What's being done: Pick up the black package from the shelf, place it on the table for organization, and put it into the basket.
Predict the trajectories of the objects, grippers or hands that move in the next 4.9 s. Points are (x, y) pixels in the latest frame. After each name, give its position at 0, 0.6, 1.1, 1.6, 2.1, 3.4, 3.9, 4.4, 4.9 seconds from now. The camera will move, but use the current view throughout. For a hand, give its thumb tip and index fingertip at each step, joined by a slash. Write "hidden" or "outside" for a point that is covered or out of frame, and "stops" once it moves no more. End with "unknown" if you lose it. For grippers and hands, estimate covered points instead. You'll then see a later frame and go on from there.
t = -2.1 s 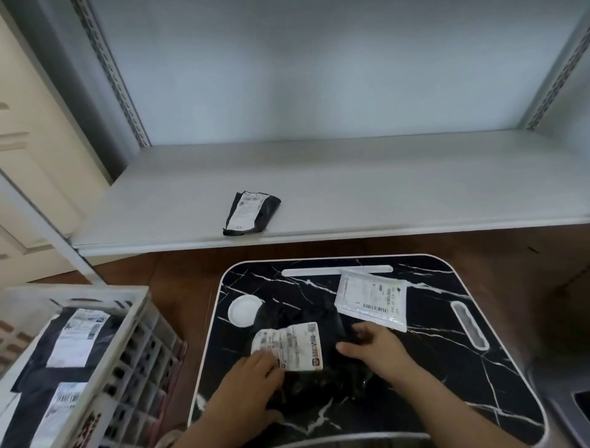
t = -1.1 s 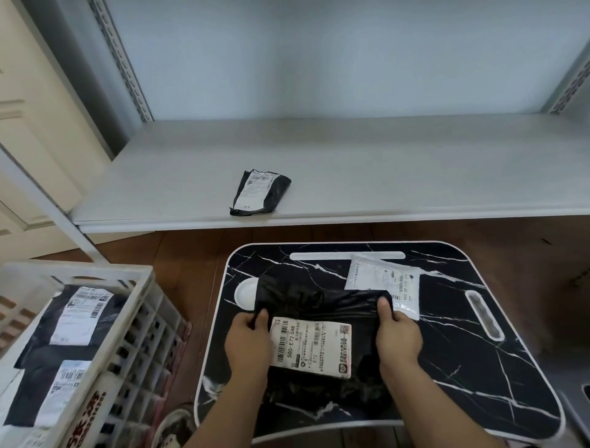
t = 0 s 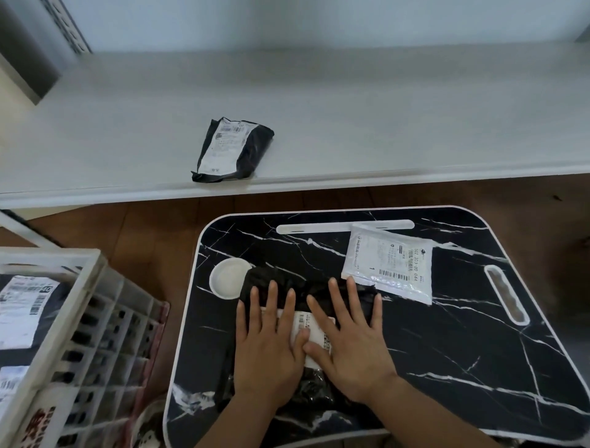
large black package with white label: (304, 340) (304, 341) (291, 359) (295, 366) (292, 369) (64, 343) outside outside outside
left hand: (300, 324)/(287, 294) (299, 322)/(281, 292) (288, 336)/(263, 308) (289, 338)/(264, 307) (256, 345)/(217, 312) (91, 318)/(90, 272) outside outside (46, 416)/(41, 371)
right hand: (304, 337)/(312, 298) (302, 338)/(326, 303) (282, 382)/(287, 295) (308, 409)/(325, 320) (316, 428)/(332, 313) (231, 216)/(232, 221) outside outside outside

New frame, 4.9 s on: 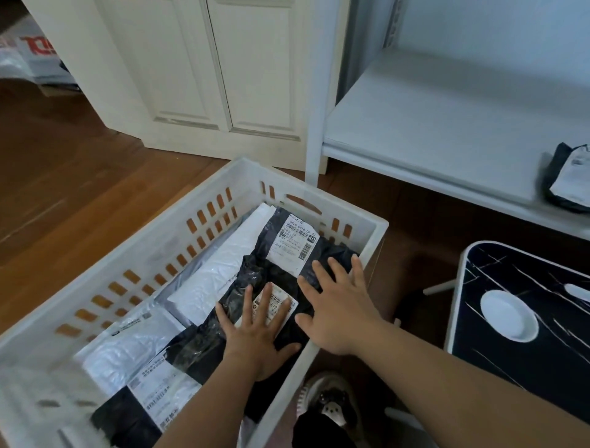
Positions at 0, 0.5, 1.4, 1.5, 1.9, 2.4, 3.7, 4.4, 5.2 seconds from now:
large black package with white label: (254, 334) (279, 308) stops
small black package with white label: (571, 178) (571, 178) outside outside outside outside outside outside (584, 432)
left hand: (304, 342)/(290, 296) (315, 254)/(304, 239) outside outside outside/(587, 388) outside/(589, 425) outside outside/(570, 447) outside
right hand: (293, 307)/(296, 268) (375, 294)/(377, 259) outside outside outside outside outside outside outside

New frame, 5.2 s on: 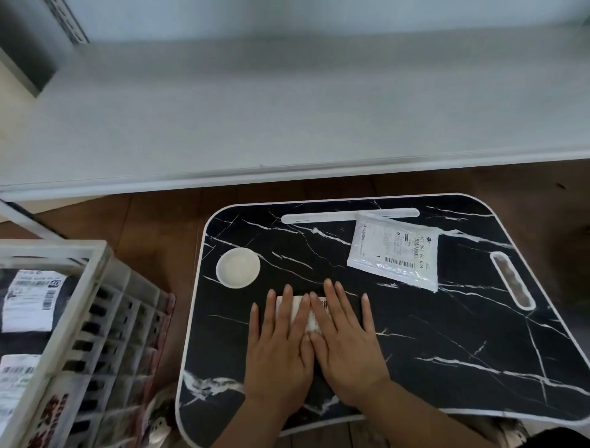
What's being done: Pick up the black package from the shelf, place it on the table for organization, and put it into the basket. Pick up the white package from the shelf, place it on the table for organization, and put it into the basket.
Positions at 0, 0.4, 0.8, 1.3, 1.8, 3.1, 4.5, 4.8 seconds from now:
small black package with white label: (306, 323) (306, 325) (315, 329) (314, 328) (325, 358) outside outside outside
left hand: (305, 334)/(303, 298) (303, 333)/(299, 300) (305, 336)/(302, 299) (307, 333)/(301, 294) (320, 360)/(295, 331) outside (17, 310)/outside (6, 268)/outside
right hand: (314, 325)/(315, 293) (311, 324)/(312, 296) (322, 340)/(338, 303) (322, 344)/(335, 288) (353, 331)/(367, 312) outside outside/(6, 300) (76, 310)/(84, 275)

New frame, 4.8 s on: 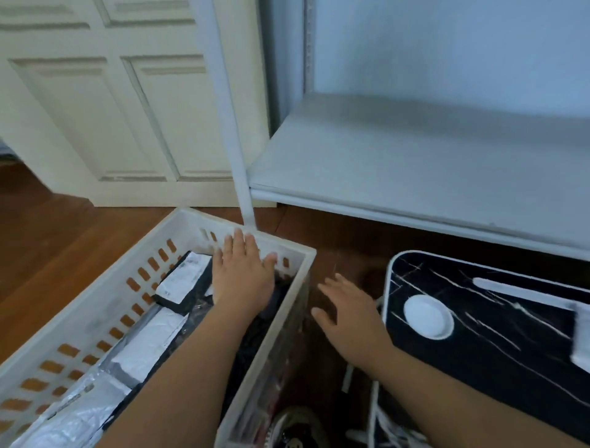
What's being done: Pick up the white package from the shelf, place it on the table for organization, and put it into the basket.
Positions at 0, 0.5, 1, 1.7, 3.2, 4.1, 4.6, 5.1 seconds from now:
white package with barcode label: (582, 340) (589, 358) (507, 346) (451, 409) (471, 428) (456, 335) (250, 278) (167, 325)
left hand: (270, 249)/(246, 228) (528, 308)/(492, 288) (548, 329)/(508, 303) (522, 413)/(497, 376) (532, 418)/(506, 370) (509, 374)/(506, 343) (206, 305)/(197, 303) (116, 345)/(83, 349)
right hand: (311, 303)/(313, 274) outside outside (583, 427)/(555, 399) outside/(563, 409) (558, 355)/(548, 353) (258, 300)/(256, 289) (196, 389)/(183, 353)

